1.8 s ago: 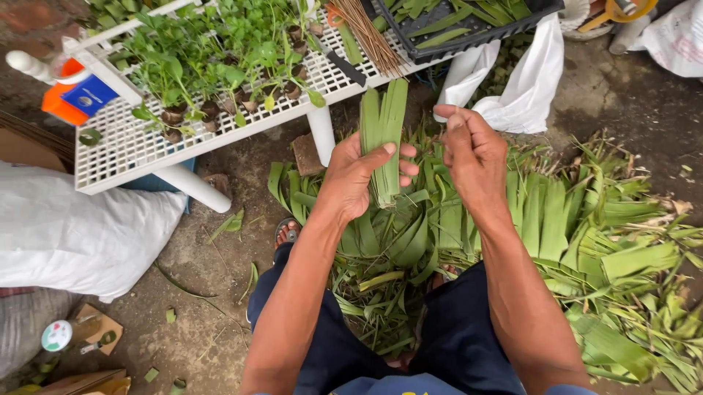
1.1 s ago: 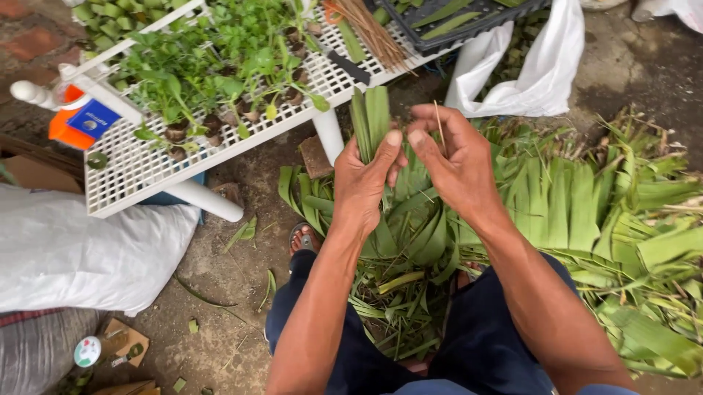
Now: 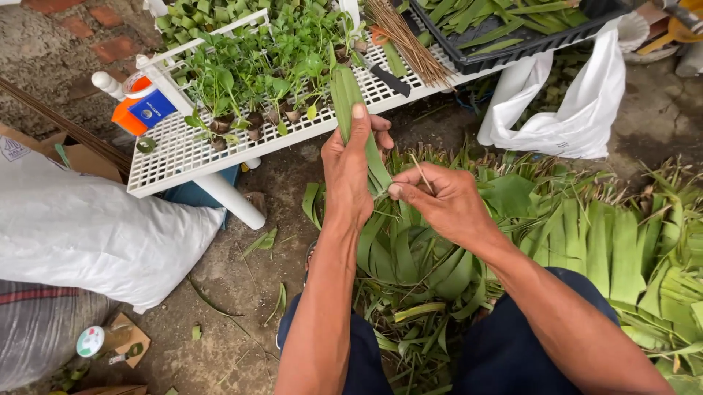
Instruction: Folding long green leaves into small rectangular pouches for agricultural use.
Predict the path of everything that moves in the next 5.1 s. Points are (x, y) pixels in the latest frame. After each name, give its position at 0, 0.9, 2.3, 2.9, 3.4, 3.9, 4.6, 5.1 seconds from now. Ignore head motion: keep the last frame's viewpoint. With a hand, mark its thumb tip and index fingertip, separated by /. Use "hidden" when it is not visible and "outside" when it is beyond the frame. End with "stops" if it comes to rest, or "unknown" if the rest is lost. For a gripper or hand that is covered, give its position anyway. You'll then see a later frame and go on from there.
bunch of green leaf strips: (358, 126) (396, 146) (455, 171) (453, 173) (459, 156) (455, 156) (436, 149) (430, 150)
thin wooden stick: (422, 173) hidden hidden hidden (551, 168) (540, 159) (525, 147) hidden
green leaf strip for a pouch: hidden hidden (487, 169) (491, 169) (494, 170) (496, 177) (477, 168) (476, 158)
left hand: (356, 110)/(384, 125) (392, 114)/(414, 124) (483, 187)/(477, 183) (477, 192)/(478, 196) (483, 174)/(486, 154) (485, 157)/(481, 174) (480, 167)/(475, 169) (471, 166)/(467, 161)
right hand: (399, 190)/(394, 189) (426, 211)/(434, 183) (509, 149)/(504, 135) (510, 153)/(502, 139) (494, 172)/(505, 150) (500, 170)/(500, 161) (503, 164)/(483, 159) (485, 170)/(490, 162)

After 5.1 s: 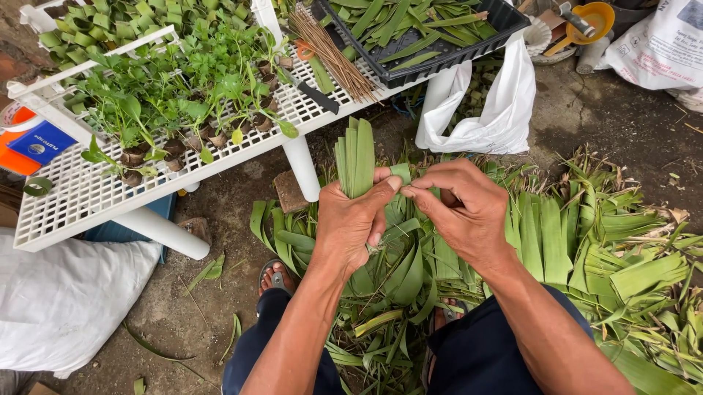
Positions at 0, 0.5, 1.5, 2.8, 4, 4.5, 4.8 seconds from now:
bunch of green leaf strips: (356, 170) (349, 173) (353, 183) (335, 187) (352, 186) (347, 191) (362, 186)
thin wooden stick: hidden hidden (446, 171) (389, 192) hidden (393, 211) (401, 206)
green leaf strip for a pouch: (400, 176) (392, 182) (395, 194) (372, 181) (367, 184) (386, 199) (396, 195)
left hand: (397, 183)/(393, 178) (386, 179)/(385, 174) (396, 199)/(394, 188) (368, 194)/(367, 180) (355, 196)/(362, 194) (381, 210)/(382, 204) (386, 212)/(393, 206)
right hand: (409, 188)/(411, 181) (400, 203)/(398, 205) (434, 176)/(404, 185) (396, 198)/(385, 185) (377, 195)/(364, 186) (402, 204)/(393, 200) (413, 197)/(402, 196)

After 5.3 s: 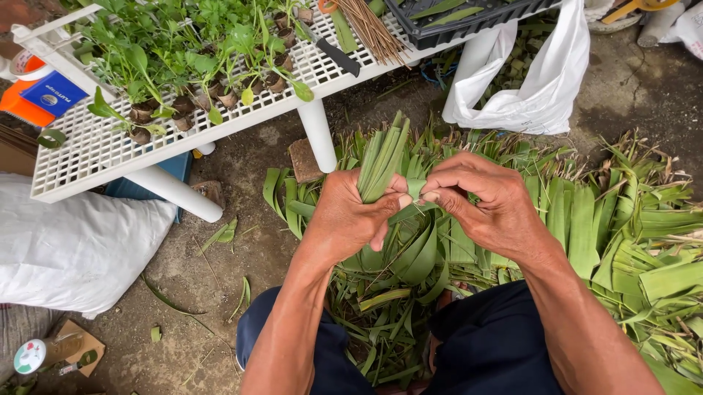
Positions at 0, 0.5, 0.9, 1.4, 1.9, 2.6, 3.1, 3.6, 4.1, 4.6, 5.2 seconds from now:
bunch of green leaf strips: (380, 167) (375, 167) (419, 166) (372, 148) (354, 140) outside (302, 106) (345, 118) (363, 132) (397, 142) (418, 164)
green leaf strip for a pouch: (415, 189) (410, 187) (401, 171) (391, 153) (395, 137) hidden hidden hidden hidden hidden hidden
green leaf strip for a pouch: hidden hidden hidden hidden hidden hidden hidden hidden (390, 100) (446, 148) (469, 176)
left hand: (402, 201)/(411, 195) (401, 205)/(405, 193) (386, 187)/(400, 177) (379, 166)/(380, 164) (392, 154)/(391, 150) outside (318, 98)/(328, 79) (366, 117)/(376, 92) (389, 154)/(392, 146) (429, 160)/(429, 169) (447, 188)/(448, 184)
right hand: (430, 189)/(417, 186) (423, 194)/(414, 188) (425, 180)/(412, 175) (407, 167)/(398, 167) (409, 155)/(403, 158) (480, 108)/(483, 109) (479, 104)/(469, 97) (415, 195)/(410, 201) (436, 146)/(464, 109) (493, 130)/(480, 111) (492, 130)/(496, 120)

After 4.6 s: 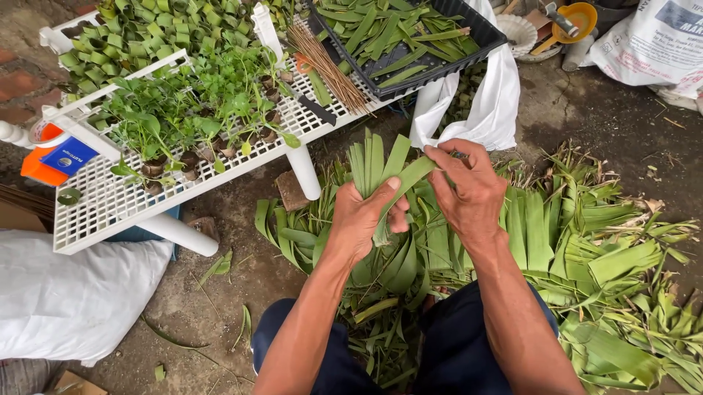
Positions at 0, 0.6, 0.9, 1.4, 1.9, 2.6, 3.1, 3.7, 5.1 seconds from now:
bunch of green leaf strips: (373, 176) (390, 190) (364, 173) (374, 176) (371, 175) stops
green leaf strip for a pouch: (409, 178) (427, 197) (412, 187) (411, 188) (405, 190) (402, 177) (400, 174) (397, 167) (402, 182)
left hand: (398, 187)/(398, 194) (413, 206)/(414, 204) (395, 183)/(395, 167) (402, 187)/(405, 172) (410, 193)/(395, 186) (395, 183)/(394, 176) (397, 183)/(392, 168) (393, 176)/(391, 168) (396, 195)/(402, 187)
right hand: (440, 163)/(429, 151) (439, 163)/(440, 157) (420, 185)/(417, 174) (415, 184)/(421, 175) (411, 186)/(410, 184) (412, 177)/(412, 175) (415, 177)/(410, 171) (409, 184)/(405, 170) (413, 183)/(404, 180)

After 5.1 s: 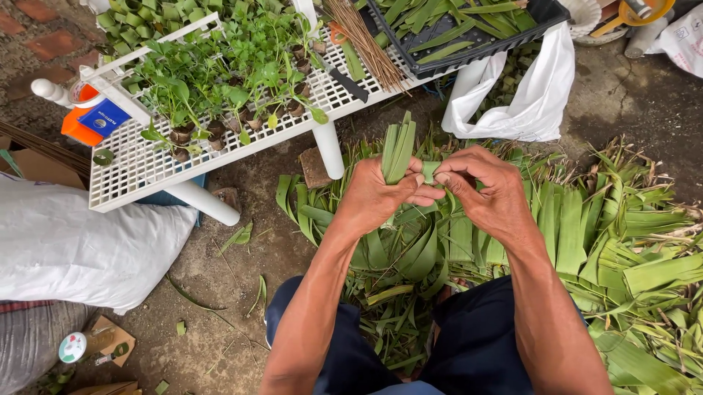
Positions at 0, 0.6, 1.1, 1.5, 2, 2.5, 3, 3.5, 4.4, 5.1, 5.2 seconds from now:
bunch of green leaf strips: (397, 156) (399, 156) (444, 173) (368, 134) (295, 105) (379, 140) (380, 143) (373, 155) (382, 151) (401, 155) (399, 155)
green leaf strip for a pouch: hidden hidden hidden hidden hidden hidden hidden (401, 136) (425, 174) (437, 176) (438, 176)
left hand: (423, 185)/(429, 176) (425, 177)/(427, 168) (414, 172)/(426, 170) (352, 142)/(369, 134) (300, 91)/(303, 67) (396, 151)/(405, 131) (398, 147)/(403, 132) (403, 166)/(403, 163) (413, 173)/(411, 141) (428, 162)/(426, 186) (433, 164)/(428, 180)
right hand: (442, 174)/(433, 170) (440, 171)/(436, 168) (439, 177)/(435, 171) (476, 149)/(474, 144) (465, 145)/(461, 133) (396, 227)/(394, 211) (412, 204)/(406, 201) (453, 158)/(472, 133) (437, 174)/(442, 160) (443, 173)/(444, 166) (441, 172)/(442, 168)

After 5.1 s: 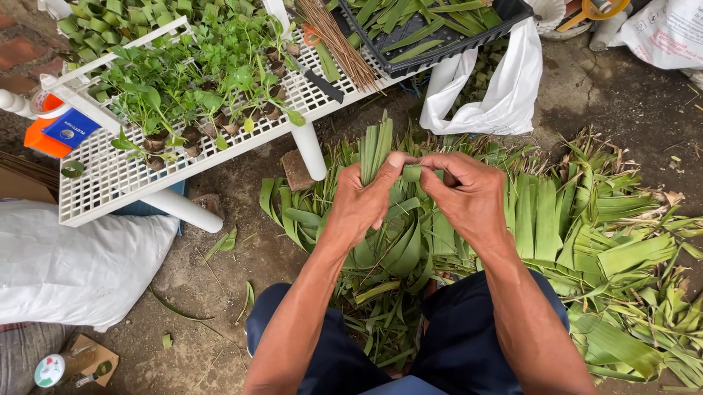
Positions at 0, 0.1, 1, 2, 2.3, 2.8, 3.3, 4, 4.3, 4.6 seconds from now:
bunch of green leaf strips: (375, 154) (373, 154) (371, 151) (358, 146) (359, 148) (377, 155) (357, 148) (366, 150) stops
thin wooden stick: hidden hidden hidden hidden (404, 163) (403, 167) (401, 172) (423, 171) hidden hidden
green leaf strip for a pouch: (412, 172) (412, 172) (409, 175) (394, 152) (394, 151) (397, 157) (397, 166) stops
left hand: (401, 159)/(402, 183) (406, 161)/(403, 177) (407, 182)/(405, 173) (399, 161)/(388, 149) (399, 160)/(388, 148) (393, 166)/(395, 165) (395, 175)/(394, 164) (389, 180)/(397, 171) stops
right hand: (418, 169)/(418, 162) (416, 169)/(416, 164) (434, 159)/(414, 163) (423, 169)/(412, 151) (408, 169)/(407, 157) (402, 170)/(395, 162) (414, 172)/(405, 167) (413, 172)/(405, 169) (411, 172)/(405, 171) (407, 171)/(404, 168)

